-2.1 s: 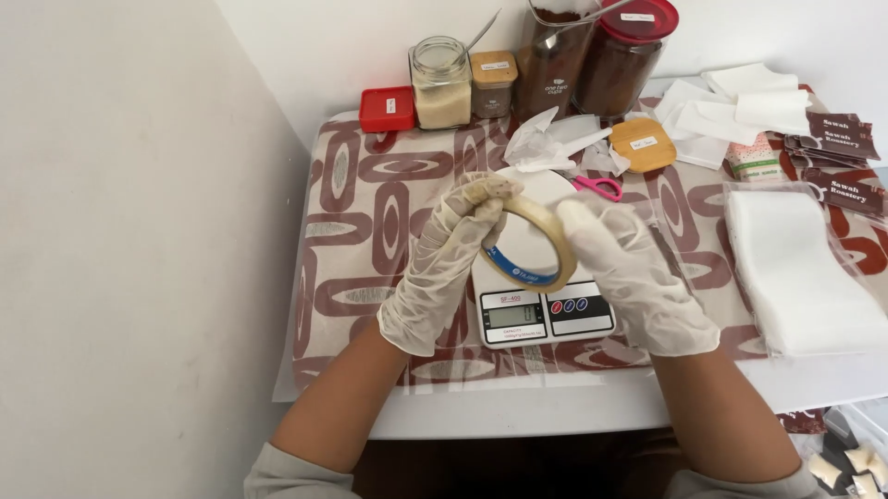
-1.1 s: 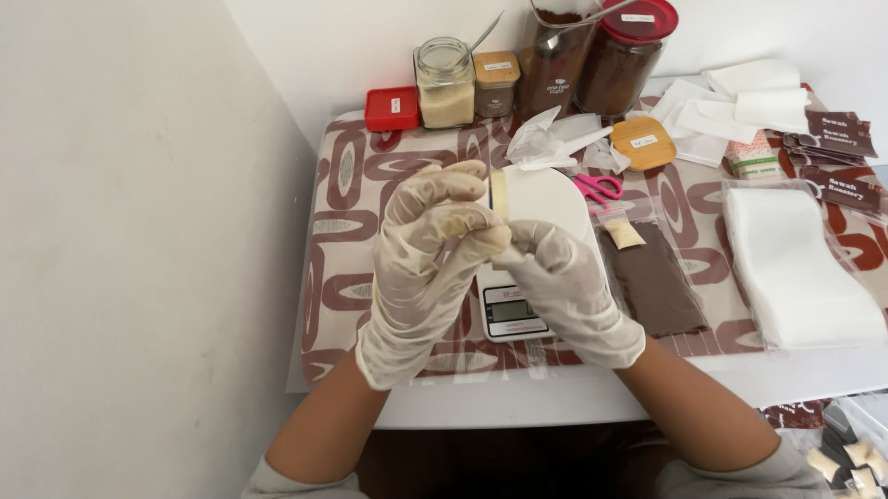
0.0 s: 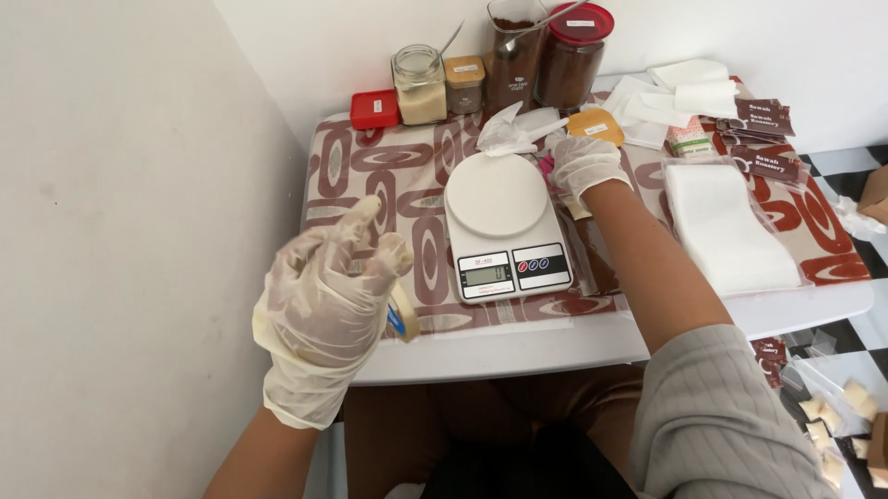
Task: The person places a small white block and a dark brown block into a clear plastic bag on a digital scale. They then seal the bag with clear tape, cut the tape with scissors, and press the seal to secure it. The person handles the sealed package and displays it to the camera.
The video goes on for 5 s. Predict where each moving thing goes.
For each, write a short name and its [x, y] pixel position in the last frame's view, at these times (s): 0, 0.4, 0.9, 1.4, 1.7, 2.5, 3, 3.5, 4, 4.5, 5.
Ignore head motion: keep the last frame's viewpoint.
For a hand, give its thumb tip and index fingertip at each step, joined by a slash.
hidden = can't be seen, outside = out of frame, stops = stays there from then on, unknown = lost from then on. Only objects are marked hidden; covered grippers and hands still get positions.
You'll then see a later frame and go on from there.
roll of clear tape: [401, 313] [417, 304] [413, 295] [420, 311] [451, 323] [379, 292] [387, 296] [395, 297] [407, 290] [402, 302] [402, 299]
pink-handled scissors: [547, 165] [553, 163] [594, 150] [492, 256] [493, 256] [432, 309] [432, 301] stops
left hand: [384, 236]/[381, 246] [371, 241]/[374, 251] [373, 222]/[388, 220] [400, 238]/[412, 240] [410, 233]/[416, 218] [348, 246]/[328, 203] [286, 274]/[283, 248] [337, 301]/[299, 287] [306, 301]/[266, 287] [404, 297]/[330, 256] [409, 299]/[338, 245]
right hand: [547, 171]/[562, 157] [564, 151]/[571, 145] [604, 161]/[607, 143] [515, 272]/[482, 226] [512, 270]/[479, 232] [435, 293]/[446, 285] [379, 271]/[367, 248] [380, 275]/[369, 258] [407, 290]/[395, 242] [421, 247]/[404, 224] [420, 200]/[413, 163]

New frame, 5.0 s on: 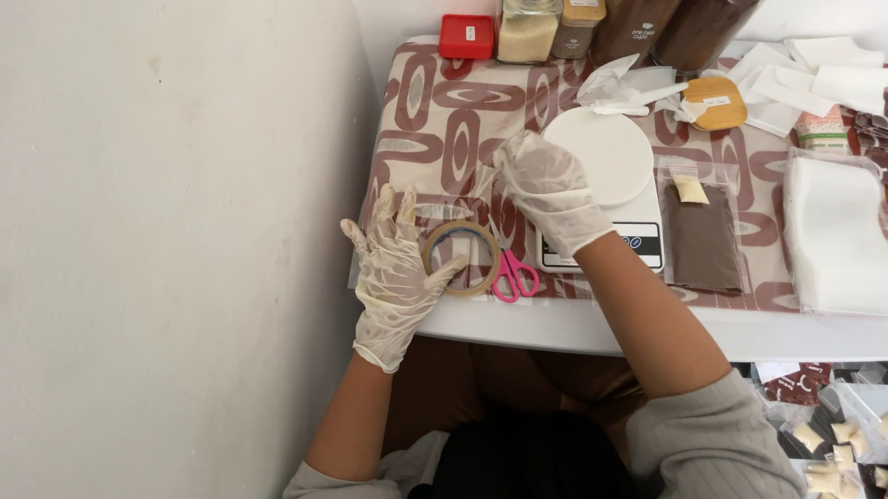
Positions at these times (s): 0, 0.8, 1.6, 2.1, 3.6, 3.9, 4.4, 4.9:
left hand: [472, 260]/[408, 189] [623, 309]/[614, 224] [655, 286]/[655, 215] [648, 285]/[651, 219] [687, 302]/[652, 218] [662, 288]/[664, 238] [651, 298]/[644, 251] [635, 239]/[636, 178]
right hand: [511, 155]/[514, 111] [740, 133]/[716, 166] [675, 226]/[666, 205] [659, 223]/[660, 216] [666, 233]/[657, 214] [657, 248]/[655, 229] [713, 219]/[726, 247] [725, 135]/[725, 135]

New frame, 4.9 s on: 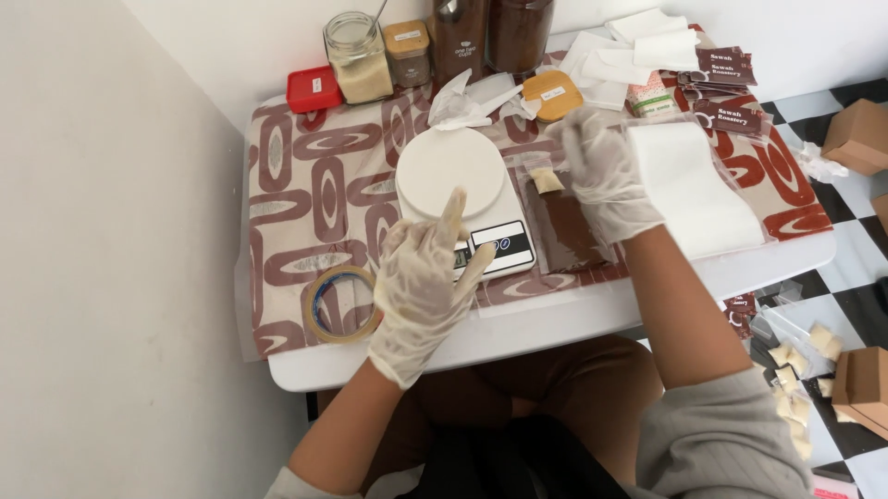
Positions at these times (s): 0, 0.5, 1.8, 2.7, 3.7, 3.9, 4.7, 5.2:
clear bag with dark brown contents: [566, 225] [566, 225] [566, 225] [566, 225] [566, 225] [566, 225] [597, 198] [594, 199]
small white sachet: [547, 180] [546, 177] [536, 174] [544, 175] [548, 164] [555, 162] [555, 141] [555, 150]
left hand: [488, 247]/[464, 193] [520, 155]/[511, 148] [527, 167]/[515, 156] [535, 158]/[525, 147] [533, 150]/[530, 135] [541, 140]/[541, 147] [550, 130]/[533, 128] [555, 133]/[538, 128]
right hand: [561, 125]/[562, 125] [568, 129]/[563, 134] [559, 141]/[567, 136] [544, 142]/[558, 132] [553, 133]/[564, 95] [563, 125]/[581, 86] [539, 156]/[565, 123] [542, 167]/[556, 135]

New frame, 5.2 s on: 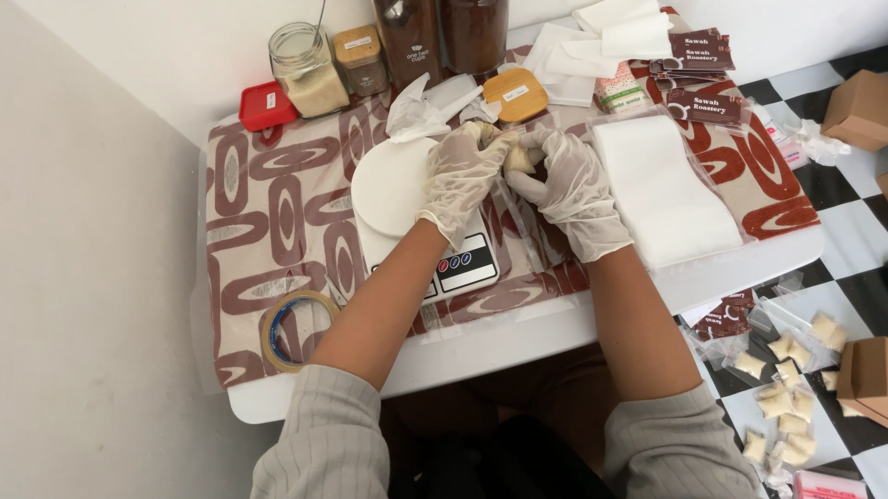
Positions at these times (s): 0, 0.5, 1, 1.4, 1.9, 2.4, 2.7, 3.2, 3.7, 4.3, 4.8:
clear bag with dark brown contents: [544, 222] [552, 226] [552, 221] [555, 223] [556, 223] [541, 211] [542, 210] [538, 212] [453, 283] [433, 282] [431, 278]
small white sachet: [519, 158] [525, 161] [523, 161] [530, 165] [534, 168] [521, 160] [519, 159] [512, 163] [417, 237] [408, 247] [407, 247]
left hand: [517, 140]/[501, 135] [516, 148]/[500, 139] [513, 137]/[502, 134] [526, 137]/[492, 127] [532, 151]/[497, 127] [517, 146]/[495, 132] [521, 147]/[501, 138] [479, 167]/[448, 131] [291, 319]/[250, 287] [258, 322]/[211, 295] [259, 332]/[235, 299]
right hand: [509, 175]/[521, 141] [518, 180]/[527, 147] [527, 162]/[531, 137] [518, 132]/[534, 133] [527, 139]/[541, 126] [551, 122]/[569, 106] [539, 126]/[538, 121] [550, 131]/[551, 119] [456, 206]/[459, 189] [414, 357]/[431, 293] [418, 354]/[434, 293]

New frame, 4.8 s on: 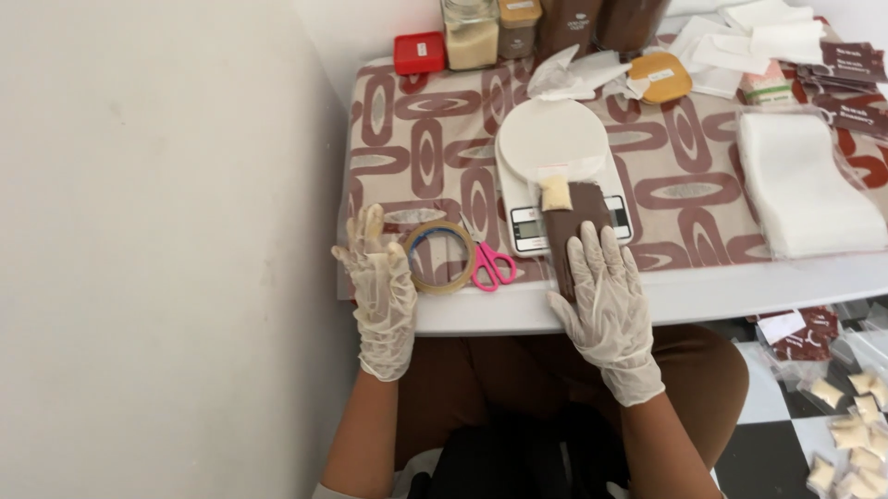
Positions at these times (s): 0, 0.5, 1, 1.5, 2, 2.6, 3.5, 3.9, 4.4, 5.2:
roll of clear tape: [440, 256] [440, 256] [446, 253] [450, 265] [468, 291] [520, 317] [478, 307] [443, 309] [468, 295] [485, 311]
pink-handled scissors: [487, 261] [487, 261] [487, 261] [487, 261] [487, 261] [487, 261] [487, 261] [499, 262] [521, 255] [555, 260]
left hand: [397, 252]/[379, 219] [333, 249]/[341, 215] [387, 222]/[392, 232] [415, 240]/[380, 210] [409, 237]/[376, 209] [471, 258]/[463, 228] [445, 256]/[440, 249] [432, 249]/[431, 236] [463, 283]/[454, 211] [475, 292]/[478, 219]
right hand: [544, 298]/[573, 241] [579, 293]/[595, 252] [450, 236]/[450, 212] [431, 228]/[437, 221] [452, 257]/[441, 247] [496, 287]/[487, 268] [487, 283]/[499, 264] [490, 275]/[495, 248] [520, 274]/[520, 240] [580, 263]/[541, 243]

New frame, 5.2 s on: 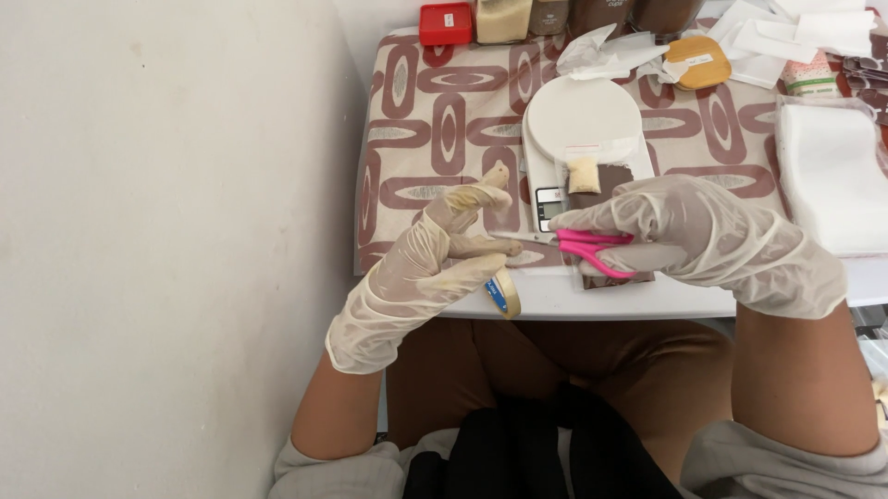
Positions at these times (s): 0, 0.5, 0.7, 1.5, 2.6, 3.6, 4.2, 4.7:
roll of clear tape: [502, 292] [493, 283] [493, 278] [554, 282] [508, 248] [501, 267] [531, 355] [525, 344]
pink-handled scissors: [574, 245] [526, 297] [517, 305] [596, 317] [526, 278] [563, 242] [689, 313] [525, 374]
left hand: [493, 272]/[501, 196] [486, 242]/[449, 159] [481, 242]/[435, 156] [454, 219]/[464, 188] [475, 205]/[488, 139] [474, 220]/[424, 106] [556, 308]/[552, 267] [530, 328]/[488, 292]
right hand: [600, 250]/[559, 228] [492, 324]/[511, 271] [491, 315]/[499, 297] [576, 310]/[591, 294] [521, 277]/[522, 259] [592, 272]/[564, 215] [643, 312]/[656, 289] [521, 374]/[528, 352]

